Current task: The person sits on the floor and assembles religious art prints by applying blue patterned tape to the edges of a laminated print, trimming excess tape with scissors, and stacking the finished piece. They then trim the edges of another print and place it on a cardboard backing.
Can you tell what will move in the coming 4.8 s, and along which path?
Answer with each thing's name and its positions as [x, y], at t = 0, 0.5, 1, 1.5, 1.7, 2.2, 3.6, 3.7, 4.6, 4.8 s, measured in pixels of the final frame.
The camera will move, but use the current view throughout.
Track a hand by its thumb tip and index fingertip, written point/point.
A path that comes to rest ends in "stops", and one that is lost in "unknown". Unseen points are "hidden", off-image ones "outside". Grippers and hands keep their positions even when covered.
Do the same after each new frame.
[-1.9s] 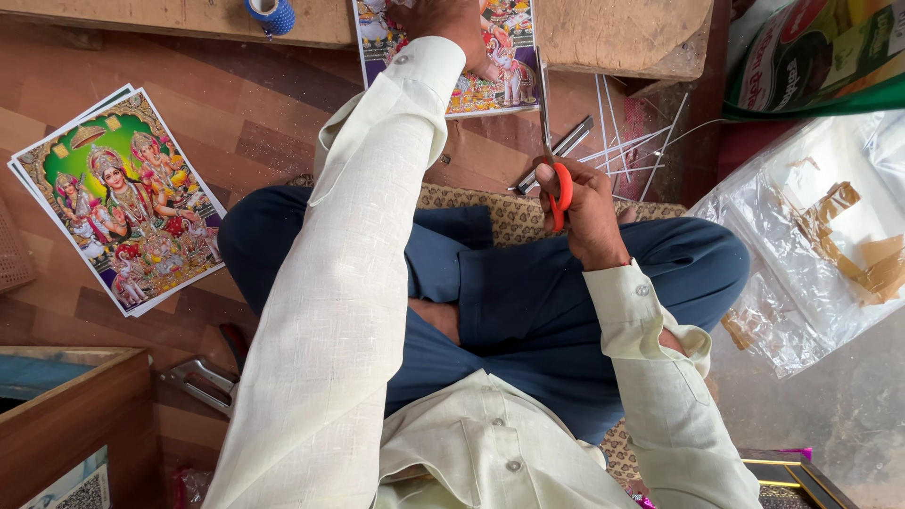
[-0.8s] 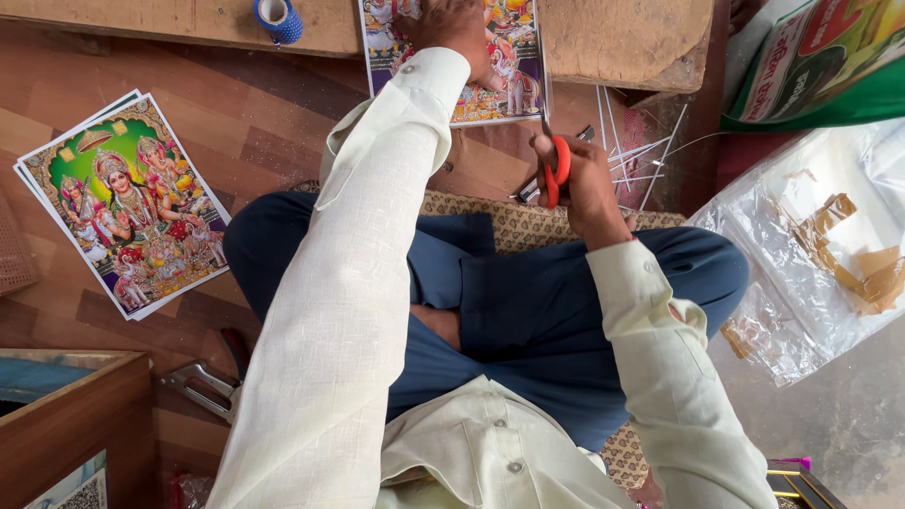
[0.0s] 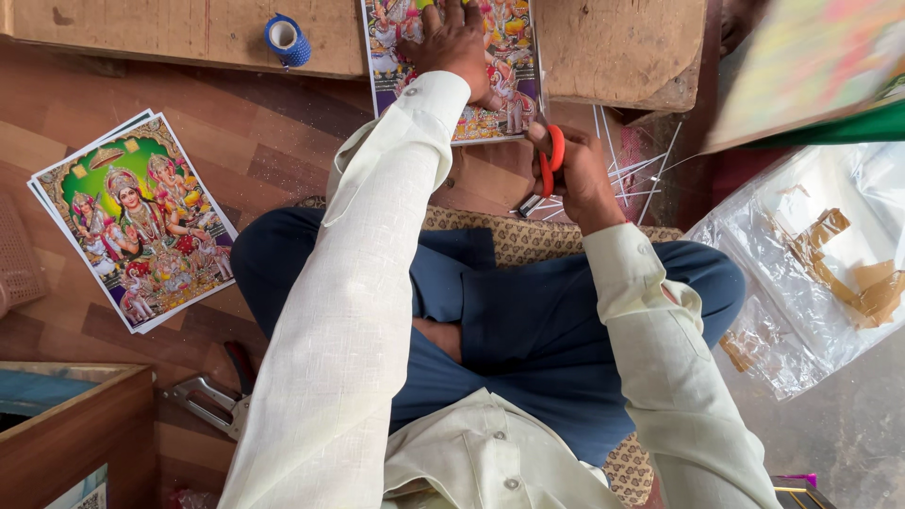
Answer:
orange-handled scissors: [546, 127] [545, 126] [546, 106] [546, 102] [543, 80] [544, 83] [543, 35] [542, 37] [537, 19] [538, 13]
left hand: [499, 109]/outside [474, 70]/outside [471, 67]/outside [471, 73]/outside [472, 63]/outside stops
right hand: [534, 126]/[538, 150] [531, 126]/[536, 149] [533, 103]/[533, 124] [530, 101]/[538, 125] [531, 80]/[538, 106] [527, 85]/[534, 106] [524, 34]/[528, 55] [523, 36]/[530, 57] [520, 14]/[527, 40] [521, 5]/[523, 33]

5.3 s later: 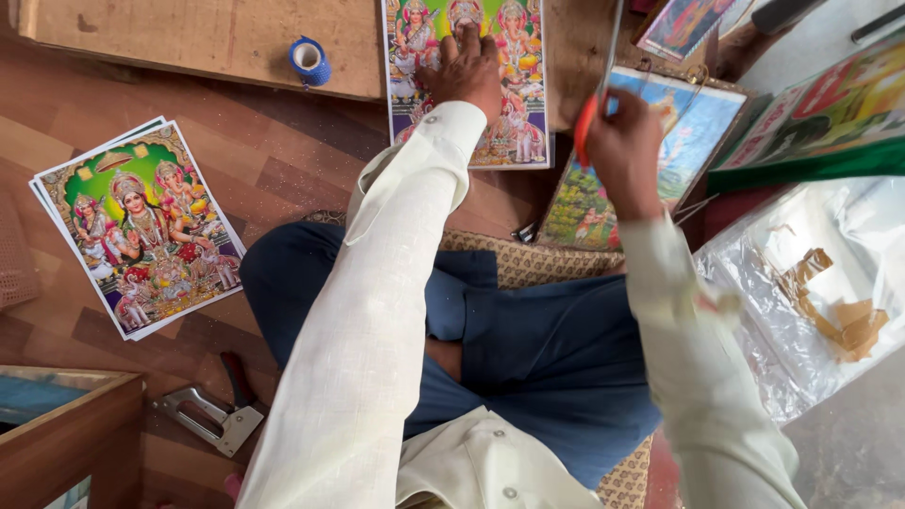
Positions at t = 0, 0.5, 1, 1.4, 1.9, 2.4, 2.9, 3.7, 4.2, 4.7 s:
orange-handled scissors: [601, 93] [482, 309] [484, 331] stops
framed goddess picture with blue background: [648, 161] [648, 161] [648, 161] [648, 161] [648, 161] [648, 161] [640, 173] [651, 99] [653, 117] [656, 120]
left hand: [483, 90]/[486, 34] [484, 104]/[483, 28] [416, 189]/[392, 119] [407, 167]/[404, 151] [410, 168]/[403, 141] [480, 192]/[470, 171] [592, 177]/[588, 173] [557, 106]/[562, 101] [565, 107]/[571, 105] [571, 110]/[576, 122]
right hand: [578, 111]/[580, 114] [487, 356]/[493, 335] [537, 184]/[544, 144] [539, 168]/[541, 153] [536, 175]/[551, 152] [827, 165]/[823, 161] [820, 158]/[792, 153] [726, 138]/[715, 136] stops

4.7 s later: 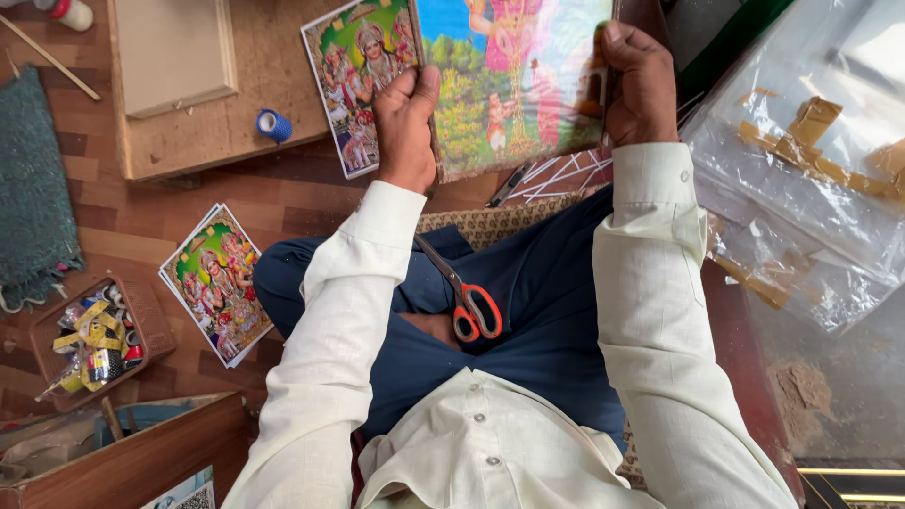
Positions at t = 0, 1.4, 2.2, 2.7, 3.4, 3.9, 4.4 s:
framed goddess picture with blue background: [512, 45] [577, 77] [447, 23] [464, 49] [457, 82] [458, 98] [417, 86]
left hand: [432, 71]/[445, 79] [562, 186]/[581, 169] [363, 16]/[365, 6] [374, 18]/[377, 11] [354, 11]/outside outside/[336, 15] [272, 5]/[262, 38]
right hand: [614, 27]/[600, 27] [610, 26]/[561, 29] [599, 14]/[590, 23] [566, 38]/[552, 55] [556, 55]/[550, 72] [553, 58]/[550, 74] [562, 46]/[549, 60]

